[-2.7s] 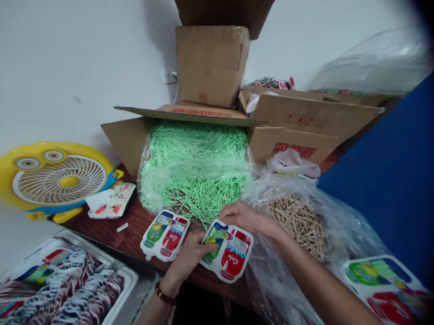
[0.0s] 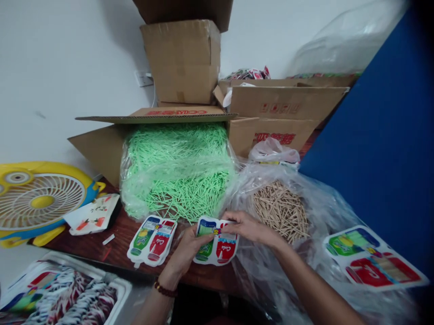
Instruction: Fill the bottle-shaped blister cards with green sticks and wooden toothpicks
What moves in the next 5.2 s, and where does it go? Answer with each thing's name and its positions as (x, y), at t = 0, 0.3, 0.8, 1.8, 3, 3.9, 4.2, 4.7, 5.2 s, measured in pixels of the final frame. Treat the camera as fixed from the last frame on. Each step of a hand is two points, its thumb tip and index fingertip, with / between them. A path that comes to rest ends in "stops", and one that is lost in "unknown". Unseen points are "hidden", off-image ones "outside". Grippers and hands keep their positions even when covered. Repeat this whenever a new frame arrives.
bottle-shaped green and red pouch: (216, 241) (225, 252) (243, 261) (241, 260) (235, 259) (235, 261) (234, 260) (235, 261) (237, 263)
bunch of wooden toothpicks: hidden hidden hidden hidden (286, 217) (289, 218) (282, 222) (278, 235) (281, 234)
left hand: (216, 236)/(215, 230) (231, 241)/(226, 235) (248, 251)/(246, 253) (245, 249)/(241, 253) (242, 247)/(236, 251) (241, 250)/(236, 253) stops
right hand: (221, 231)/(222, 232) (232, 231)/(234, 237) (249, 241)/(253, 250) (279, 224)/(281, 219) (284, 206)/(282, 214) (286, 211)/(284, 219) (280, 220)/(282, 222) (278, 232)/(275, 229) (278, 231)/(276, 231)

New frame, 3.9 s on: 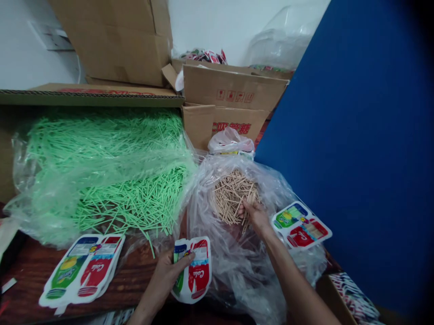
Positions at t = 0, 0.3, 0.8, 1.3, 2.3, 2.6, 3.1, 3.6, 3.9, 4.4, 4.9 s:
bottle-shaped green and red pouch: (191, 268) (191, 267) (193, 267) (194, 269) (197, 271) (198, 273) (193, 273) (200, 271) (201, 272) (219, 274) (226, 276)
bunch of wooden toothpicks: (245, 207) (241, 211) (237, 225) (239, 224) (239, 230) (240, 228) (240, 227) (244, 226) (236, 235) (234, 243) (233, 248)
left hand: (197, 254)/(194, 257) (195, 255)/(193, 258) (197, 255)/(195, 257) (198, 256)/(196, 256) (199, 257)/(197, 256) (200, 259)/(196, 256) (201, 259)/(196, 262) (203, 255)/(202, 256) (204, 257)/(204, 261) (221, 275)/(229, 278) (226, 279)/(238, 275)
right hand: (243, 201)/(242, 208) (239, 210)/(240, 211) (236, 223)/(234, 219) (236, 223)/(235, 222) (239, 227)/(235, 226) (237, 225)/(232, 227) (242, 223)/(236, 223) (251, 216)/(248, 214) (231, 238)/(226, 240) (231, 244)/(223, 245) (226, 252)/(223, 256)

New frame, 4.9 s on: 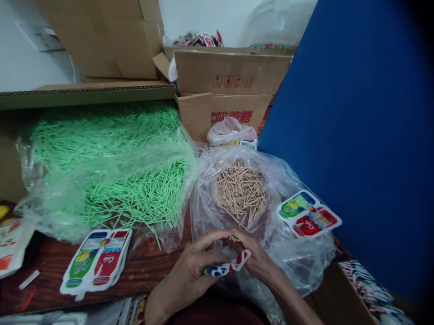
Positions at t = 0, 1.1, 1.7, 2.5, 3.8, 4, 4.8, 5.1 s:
bottle-shaped green and red pouch: (226, 266) (228, 268) (204, 255) (204, 251) (209, 260) (209, 259) (207, 245) (208, 242)
bunch of wooden toothpicks: (234, 239) hidden (224, 224) (223, 224) (230, 215) (228, 217) (215, 232) (217, 231)
left hand: (226, 269)/(238, 266) (226, 272)/(240, 268) (211, 241)/(209, 238) (211, 238)/(211, 242) (213, 247)/(213, 249) (213, 246)/(214, 245) (212, 231)/(214, 228) (214, 231)/(215, 230)
right hand: (227, 243)/(225, 247) (227, 241)/(223, 248) (220, 229)/(216, 233) (220, 226)/(217, 231) (228, 209)/(224, 210) (226, 212)/(223, 209) (220, 223)/(209, 212) (228, 221)/(220, 221)

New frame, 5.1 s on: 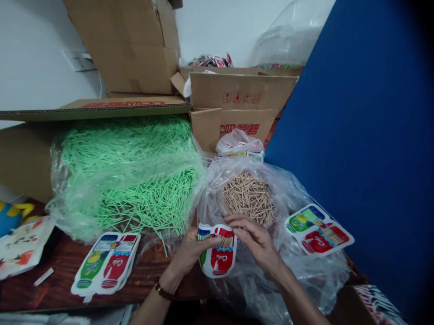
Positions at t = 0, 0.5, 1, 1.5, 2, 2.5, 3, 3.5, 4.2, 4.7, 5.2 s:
bottle-shaped green and red pouch: (217, 250) (217, 251) (214, 245) (221, 235) (224, 234) (314, 231) (319, 232) (283, 232) stops
bottle-shaped green and red pouch: (106, 263) (106, 263) (106, 263) (106, 263) (106, 263) (106, 263) (106, 263) (106, 263) (106, 263) (99, 266) (98, 268)
bunch of wooden toothpicks: (225, 240) (226, 241) (222, 234) (234, 229) (236, 227) (321, 225) (335, 233) hidden hidden hidden hidden
left hand: (222, 240)/(223, 239) (221, 238)/(223, 240) (217, 233)/(215, 234) (219, 229)/(216, 228) (218, 229)/(217, 228) (223, 234)/(222, 219) (198, 246)/(200, 236) (96, 256)/(94, 249) (95, 256)/(91, 250) (89, 251)/(88, 251) (91, 252)/(90, 257)
right hand: (237, 230)/(229, 229) (228, 228)/(222, 236) (223, 242)/(219, 229) (230, 237)/(228, 225) (236, 232)/(232, 226) (313, 231)/(311, 225) (331, 236)/(335, 236) unknown

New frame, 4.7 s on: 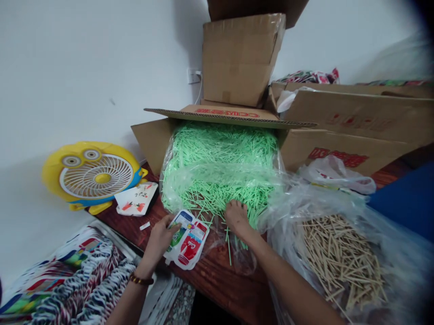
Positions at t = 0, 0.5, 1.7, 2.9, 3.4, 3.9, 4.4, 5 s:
bottle-shaped green and red pouch: (186, 239) (186, 240) (186, 239) (189, 242) (214, 267) (220, 282) (226, 283) (243, 289)
bunch of green sticks: hidden (233, 203) (225, 219) (229, 217) (238, 217) (236, 223) (243, 214) (256, 230)
left hand: (181, 223)/(178, 221) (183, 225)/(179, 227) (182, 224)/(179, 225) (185, 223)/(182, 226) (213, 244)/(211, 247) (218, 247)/(212, 254) (220, 250)/(218, 260) (232, 252)/(231, 265)
right hand: (229, 210)/(227, 210) (231, 204)/(231, 207) (222, 220)/(221, 216) (228, 211)/(225, 211) (236, 213)/(235, 211) (228, 215)/(232, 217) (238, 210)/(238, 215) (260, 219)/(255, 221)

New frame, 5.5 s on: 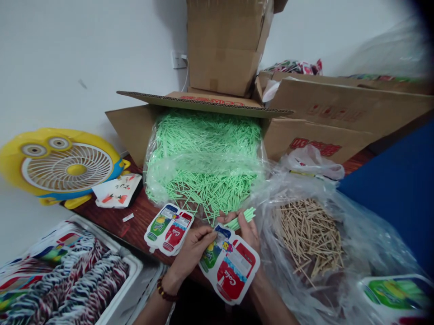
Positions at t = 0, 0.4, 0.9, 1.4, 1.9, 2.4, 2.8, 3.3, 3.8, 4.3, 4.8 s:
bottle-shaped green and red pouch: (228, 264) (229, 264) (228, 264) (228, 258) (224, 239) (221, 235) (226, 240) (230, 242) (233, 252) (227, 250) (228, 244)
bunch of green sticks: (241, 219) (243, 221) (237, 221) (228, 221) (217, 228) (217, 227) (218, 228) (218, 228) (222, 234) (217, 235) (216, 231)
left hand: (217, 233)/(215, 244) (217, 234)/(216, 244) (218, 236)/(220, 240) (219, 230)/(220, 234) (217, 222)/(217, 224) (221, 232)/(221, 225) (222, 232)/(223, 229) (223, 235)/(223, 229) (224, 240)/(228, 238) (220, 243)/(222, 235) (222, 239)/(222, 231)
right hand: (242, 214)/(236, 217) (242, 216)/(238, 217) (236, 217)/(230, 215) (233, 213)/(223, 202) (229, 231)/(220, 212) (229, 222)/(224, 216) (230, 223)/(226, 223) (229, 219)/(225, 216) (225, 219)/(224, 223) (228, 198)/(228, 201) (236, 229)/(236, 233)

